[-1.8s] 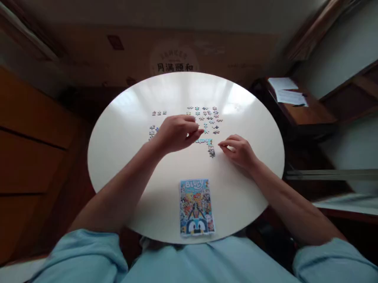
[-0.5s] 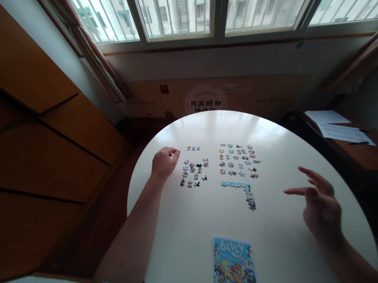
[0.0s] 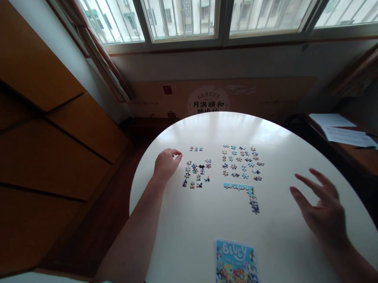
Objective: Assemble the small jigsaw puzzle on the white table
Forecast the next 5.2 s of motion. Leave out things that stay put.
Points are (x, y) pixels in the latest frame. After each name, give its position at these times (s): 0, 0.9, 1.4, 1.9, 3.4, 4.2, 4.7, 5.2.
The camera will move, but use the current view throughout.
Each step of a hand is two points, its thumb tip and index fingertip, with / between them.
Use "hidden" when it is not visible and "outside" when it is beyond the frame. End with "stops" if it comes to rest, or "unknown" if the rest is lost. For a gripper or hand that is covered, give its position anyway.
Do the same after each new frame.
multicolored jigsaw edge piece: (193, 186) (193, 186) (193, 186) (193, 185) (268, 213) (257, 209) stops
left hand: (180, 155)/(181, 156) (172, 152)/(180, 151) (178, 161)/(186, 163) (192, 186)/(194, 185) (267, 215)/(262, 212) (245, 201)/(255, 206) stops
right hand: (291, 190)/(293, 178) (296, 193)/(303, 177) (297, 191)/(299, 183) (302, 190)/(300, 188) (279, 224)/(275, 221) (264, 215)/(261, 217) (265, 214)/(260, 214) (270, 207)/(266, 206)

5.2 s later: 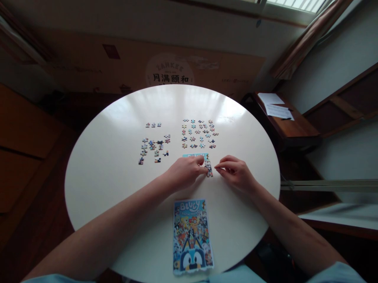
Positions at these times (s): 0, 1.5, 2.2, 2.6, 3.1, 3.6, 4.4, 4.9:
teal patterned jigsaw edge piece: (152, 147) (152, 147) (152, 147) (152, 147) (152, 147) (154, 149) (155, 148) (206, 169)
left hand: (198, 170)/(207, 174) (151, 140)/(161, 145) (131, 138)/(140, 138) (135, 133)/(138, 135) (147, 151)/(152, 151) (154, 152)/(156, 149) (154, 152)/(155, 148) (207, 172)/(209, 170)
right hand: (218, 170)/(215, 170) (220, 168)/(219, 170) (224, 166)/(223, 165) (223, 168)/(221, 167) (224, 166)/(223, 165) (231, 162)/(229, 163) (232, 164)/(229, 165) (219, 177)/(217, 174)

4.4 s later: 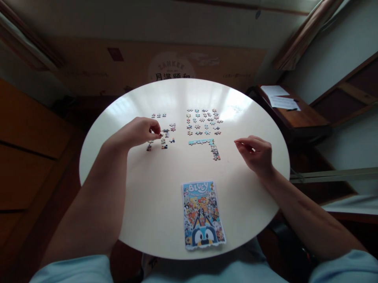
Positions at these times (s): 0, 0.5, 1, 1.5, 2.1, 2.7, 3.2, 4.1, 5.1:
teal patterned jigsaw edge piece: (160, 134) (211, 150) (218, 159) (219, 159) (216, 161) (217, 162) (218, 159) (217, 163) (217, 163)
left hand: (160, 138)/(160, 135) (213, 152)/(215, 151) (217, 157)/(217, 157) (203, 149)/(212, 142) (204, 157)/(214, 155) (203, 156)/(215, 155) (207, 160)/(218, 163) (182, 134)/(193, 141) (150, 132)/(155, 133)
right hand: (238, 144)/(235, 145) (225, 156)/(223, 153) (222, 163)/(220, 160) (224, 162)/(220, 162) (221, 163)/(217, 163) (223, 161)/(220, 162) (223, 163)/(219, 163) (227, 158)/(230, 160) (227, 126)/(224, 114)

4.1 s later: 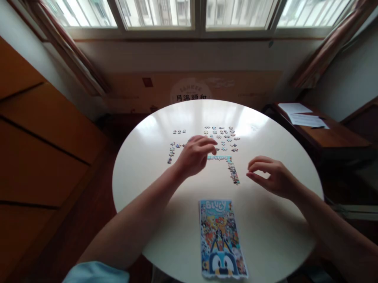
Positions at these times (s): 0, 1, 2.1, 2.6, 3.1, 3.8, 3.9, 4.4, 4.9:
pale patterned jigsaw piece: (191, 139) (191, 139) (191, 139) (185, 140) (229, 163) (238, 180) stops
left hand: (202, 149)/(212, 156) (172, 145)/(177, 146) (185, 142)/(188, 140) (183, 140)/(183, 140) (224, 165)/(222, 163) (238, 183)/(235, 180) (237, 181)/(234, 180) (227, 174)/(236, 177) (227, 176)/(237, 179)
right hand: (247, 175)/(250, 177) (246, 142)/(243, 132) (242, 144)/(237, 144) (247, 139)/(240, 140) (240, 163)/(235, 164) (244, 185)/(239, 186) stops

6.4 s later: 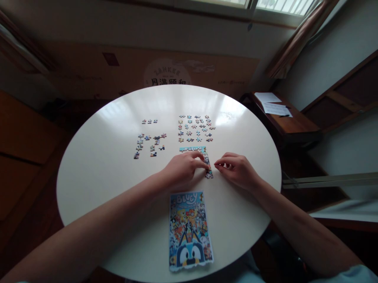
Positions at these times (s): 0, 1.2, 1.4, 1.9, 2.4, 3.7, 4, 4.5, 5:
pink and purple jigsaw piece: (164, 135) (164, 135) (164, 135) (164, 135) (164, 135) (168, 135) (186, 140) (191, 149) (194, 154)
left hand: (192, 167)/(210, 170) (140, 139)/(144, 140) (111, 124)/(117, 126) (135, 131)/(141, 132) (129, 124)/(134, 122) (167, 135)/(166, 135) (183, 142)/(182, 143) (190, 149)/(187, 152) (194, 157)/(192, 159)
right hand: (218, 166)/(215, 168) (225, 142)/(223, 142) (223, 127)/(222, 125) (217, 136)/(217, 135) (216, 138)/(216, 137) (214, 136)/(213, 136) (204, 143)/(202, 140) (196, 153)/(196, 149) (200, 155)/(197, 156)

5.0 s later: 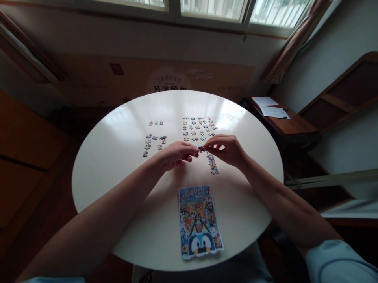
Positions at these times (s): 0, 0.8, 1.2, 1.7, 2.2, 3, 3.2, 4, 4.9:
pink and purple jigsaw piece: (201, 149) (206, 157) (211, 166) (222, 177) (219, 179) (215, 175) (216, 175) (216, 176) (217, 179)
left hand: (201, 151)/(198, 153) (205, 157)/(202, 158) (212, 164)/(209, 166) (207, 164)/(215, 168) (200, 160)/(213, 161) (201, 163)/(215, 171) (200, 163)/(215, 171) (203, 164)/(216, 172) (213, 170)/(217, 170)
right hand: (206, 149)/(204, 150) (210, 160)/(207, 157) (215, 172)/(212, 172) (226, 180)/(223, 180) (224, 182)/(222, 182) (220, 177)/(216, 178) (220, 177)/(216, 178) (222, 176)/(216, 176) (228, 171)/(227, 173)

